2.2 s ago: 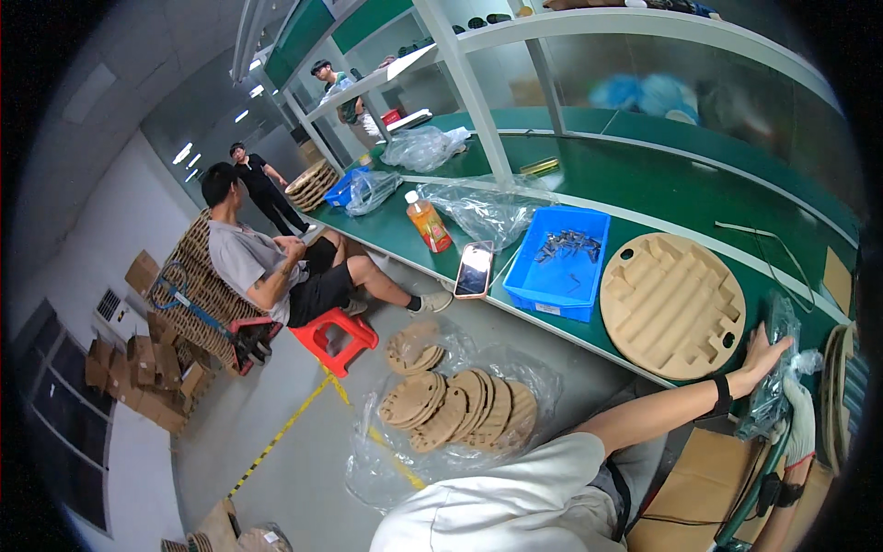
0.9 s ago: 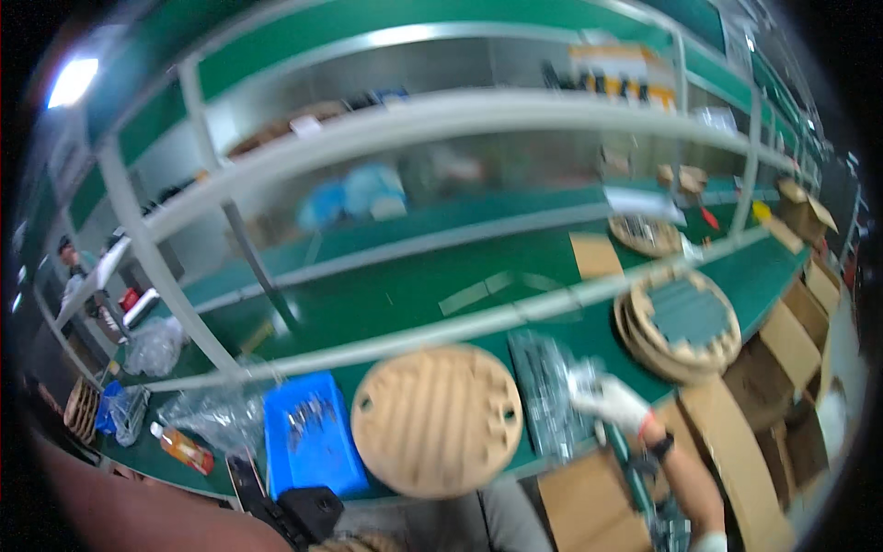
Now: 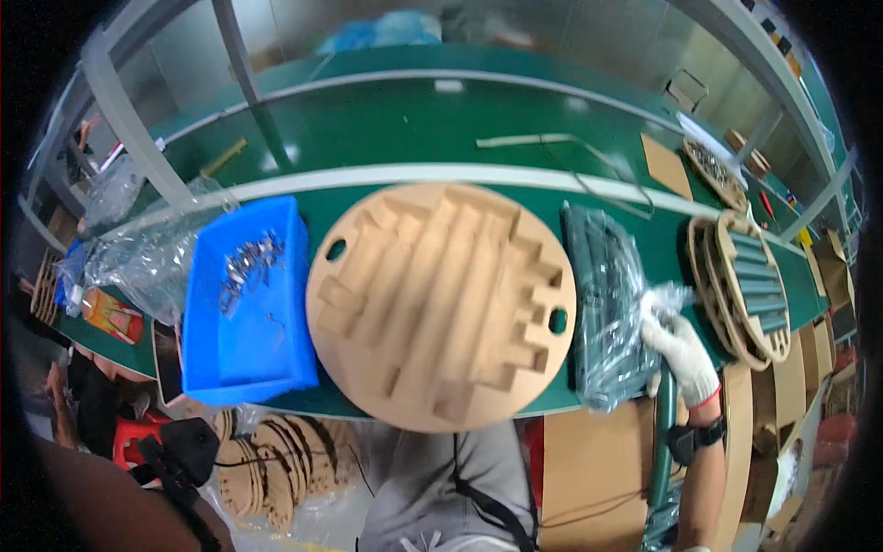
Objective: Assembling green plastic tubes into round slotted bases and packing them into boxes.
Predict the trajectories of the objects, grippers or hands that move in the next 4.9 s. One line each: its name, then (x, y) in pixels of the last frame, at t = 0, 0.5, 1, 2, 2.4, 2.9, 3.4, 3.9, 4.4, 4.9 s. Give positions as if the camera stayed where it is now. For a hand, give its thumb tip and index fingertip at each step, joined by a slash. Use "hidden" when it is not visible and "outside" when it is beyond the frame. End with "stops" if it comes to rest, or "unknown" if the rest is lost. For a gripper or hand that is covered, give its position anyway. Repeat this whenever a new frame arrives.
green plastic tube: (664, 435) (656, 425) (659, 428) (499, 457) (365, 476) (375, 482) (444, 488) (473, 484) (482, 486) (488, 492)
small metal spring clip: hidden hidden hidden hidden hidden hidden (370, 447) (488, 460) (504, 491) hidden
right hand: (649, 325)/(646, 312) (646, 318)/(638, 315) (654, 313)/(643, 314) (403, 534)/(367, 486) (278, 298)/(282, 285) (258, 309)/(260, 299) (403, 476)/(412, 448) (506, 483)/(511, 462) (510, 509)/(504, 480) (547, 502)/(518, 477)

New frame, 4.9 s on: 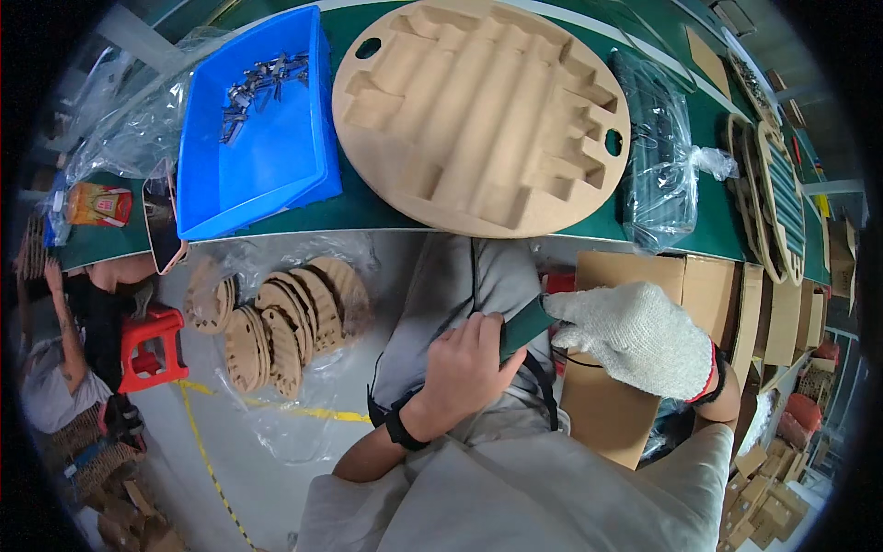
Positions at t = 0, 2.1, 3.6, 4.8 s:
green plastic tube: (508, 339) (558, 106) (519, 87) (519, 87)
round tan slotted base: (480, 117) (493, 101) (502, 101) (502, 101)
left hand: (516, 344)/(495, 321) (509, 242)/(481, 199) unknown
right hand: (588, 346)/(561, 312) (601, 184)/(594, 145) (669, 88)/(663, 81) (685, 42)/(693, 55)

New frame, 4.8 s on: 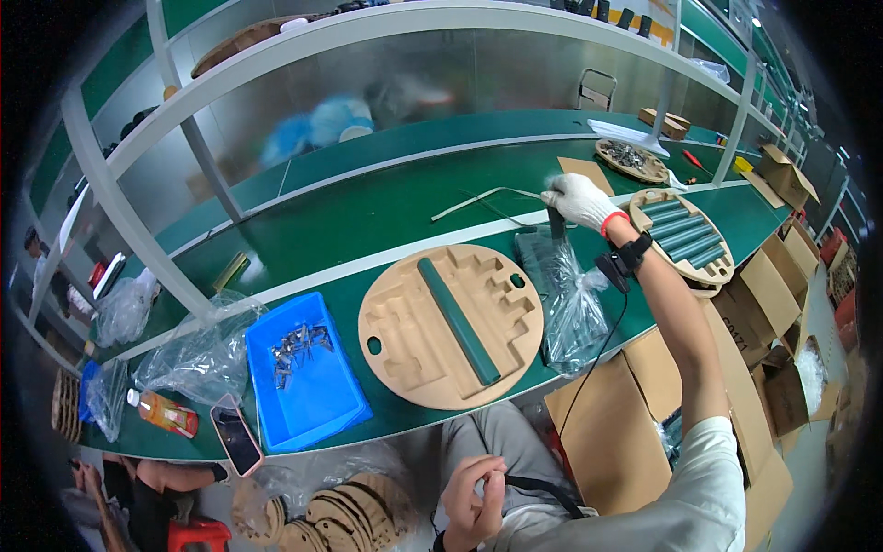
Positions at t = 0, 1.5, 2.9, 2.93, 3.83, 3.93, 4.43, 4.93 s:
green plastic tube: (557, 229) (380, 506) (431, 500) (435, 501) (461, 484) (462, 482) (483, 491) (501, 500)
left hand: (492, 474)/(495, 463) (360, 487)/(369, 473) (451, 503)/(434, 478) (454, 505)/(438, 479) (479, 482)/(462, 458) (483, 480)/(465, 458) (506, 498)/(492, 492) (524, 508)/(514, 504)
right hand: (541, 200)/(553, 201) (292, 364)/(286, 359) (397, 460)/(400, 455) (405, 461)/(407, 455) (497, 459)/(452, 449) (487, 457)/(445, 447) (503, 474)/(468, 471) (533, 497)/(487, 484)

